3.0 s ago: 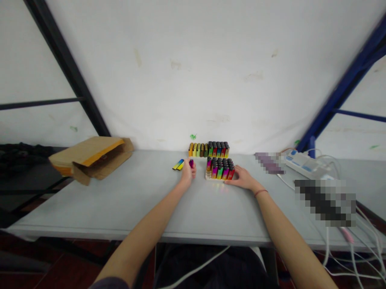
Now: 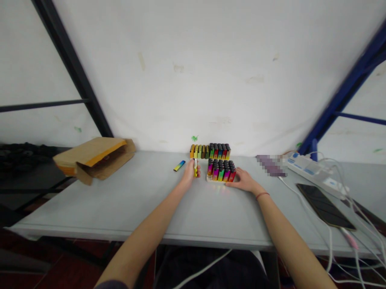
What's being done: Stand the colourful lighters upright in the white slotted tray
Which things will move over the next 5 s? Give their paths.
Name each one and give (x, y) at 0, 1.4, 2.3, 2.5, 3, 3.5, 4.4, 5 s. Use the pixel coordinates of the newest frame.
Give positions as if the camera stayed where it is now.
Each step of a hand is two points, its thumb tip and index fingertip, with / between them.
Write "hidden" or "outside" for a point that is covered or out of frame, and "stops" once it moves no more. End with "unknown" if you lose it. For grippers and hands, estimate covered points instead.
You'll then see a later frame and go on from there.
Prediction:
blue and yellow lighter: (196, 168) (191, 165) (209, 168) (210, 168) hidden hidden hidden hidden
blue and yellow lighter: (179, 166) (179, 166) (179, 166) (179, 166) (183, 165) (195, 162) (192, 167) (192, 164)
left hand: (194, 159)/(197, 163) (188, 160)/(193, 166) (211, 170)/(212, 167) (209, 169)/(209, 163) (186, 165)/(183, 167) (196, 156)/(197, 162) (190, 156)/(192, 168) unknown

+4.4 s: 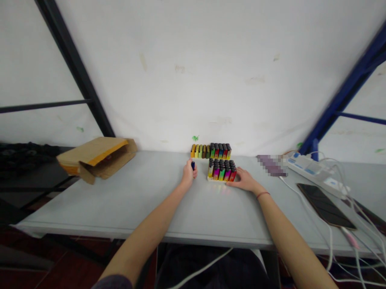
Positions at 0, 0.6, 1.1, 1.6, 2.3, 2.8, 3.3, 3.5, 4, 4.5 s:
white slotted lighter tray: (221, 174) (221, 174) (221, 174) (221, 174) (221, 174) (226, 173) (246, 163) (245, 160) (241, 155) (241, 154)
blue and yellow lighter: (193, 166) (193, 163) (193, 161) (210, 168) (210, 171) (215, 171) hidden hidden hidden hidden
right hand: (226, 184)/(226, 171) (226, 184)/(226, 171) (226, 184)/(226, 171) (226, 183)/(226, 171) (226, 183)/(227, 172) (230, 183)/(232, 172) (247, 172)/(252, 170) (247, 167)/(251, 163) (243, 161)/(247, 159) (232, 168)/(238, 162)

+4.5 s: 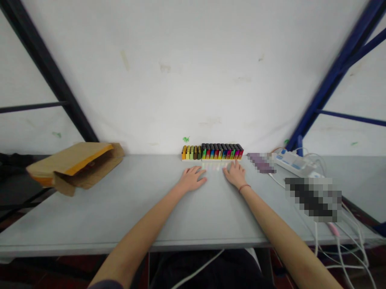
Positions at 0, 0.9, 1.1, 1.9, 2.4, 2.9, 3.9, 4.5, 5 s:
white slotted lighter tray: (233, 153) (233, 153) (233, 153) (233, 155) (234, 155) (234, 157) (214, 180) stops
left hand: (205, 179)/(206, 173) (204, 176)/(205, 171) (204, 176)/(205, 171) (205, 176)/(206, 172) (205, 176)/(206, 172) (205, 176)/(206, 172) (205, 179)/(205, 169) (201, 175)/(202, 169) (202, 171)/(201, 166)
right hand: (225, 168)/(230, 162) (209, 177)/(209, 169) (209, 177)/(209, 169) (238, 160)/(241, 157) (236, 157)/(241, 157) (234, 166)/(241, 157) (217, 190)/(216, 173) stops

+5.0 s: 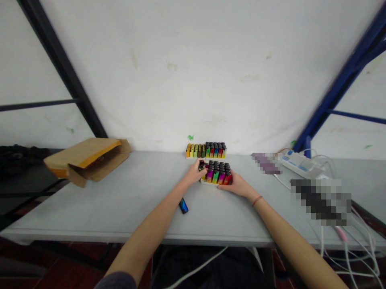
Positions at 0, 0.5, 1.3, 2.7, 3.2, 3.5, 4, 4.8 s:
blue and yellow lighter: (183, 206) (183, 206) (183, 206) (171, 187) (168, 156) (170, 155) stops
bunch of rainbow lighters: (202, 167) (184, 152) (182, 157) (179, 156) stops
left hand: (205, 169)/(205, 164) (187, 149)/(185, 148) (179, 152)/(176, 150) (172, 191)/(173, 190) (169, 158)/(165, 160) (168, 157)/(171, 157) (181, 160)/(181, 157) (212, 184)/(213, 167)

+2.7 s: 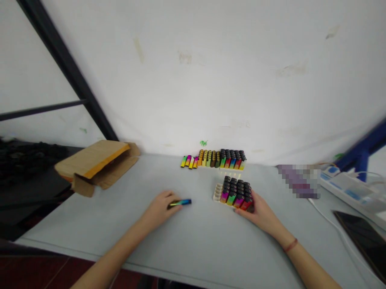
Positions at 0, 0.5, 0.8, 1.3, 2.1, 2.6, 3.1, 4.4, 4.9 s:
blue and yellow lighter: (180, 203) (178, 163) (180, 160) (180, 161) stops
bunch of rainbow lighters: hidden hidden hidden hidden (225, 190) (221, 186) (223, 187) (191, 176) (188, 173)
left hand: (181, 207)/(182, 204) (179, 164)/(175, 164) (178, 162)/(181, 161) (192, 166)/(192, 162) (227, 204)/(228, 181) (223, 196)/(227, 179) (226, 193)/(226, 185) (186, 167)/(186, 162) (188, 180)/(190, 172)

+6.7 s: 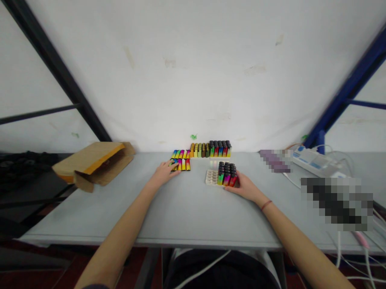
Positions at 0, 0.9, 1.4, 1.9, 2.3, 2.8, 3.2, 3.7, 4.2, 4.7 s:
bunch of rainbow lighters: hidden hidden (220, 166) (218, 170) (217, 168) (185, 179) (180, 179) (179, 181) (177, 180) (176, 180)
green and yellow lighter: hidden hidden (219, 174) (215, 211) (215, 211) (215, 211) (215, 211) (215, 211) (212, 212) (191, 179)
left hand: (179, 171)/(178, 164) (192, 170)/(189, 160) (225, 179)/(224, 164) (223, 175)/(221, 166) (223, 171)/(220, 165) (188, 178)/(180, 170) (184, 175)/(172, 172) (179, 172)/(168, 173) (187, 189)/(189, 185) (177, 190)/(181, 181)
right hand: (225, 187)/(227, 172) (225, 188)/(226, 172) (225, 187)/(227, 173) (225, 187)/(227, 172) (225, 187)/(227, 172) (225, 187)/(227, 171) (225, 187)/(227, 171) (226, 185)/(229, 168) (207, 216)/(208, 211) (189, 192)/(187, 185)

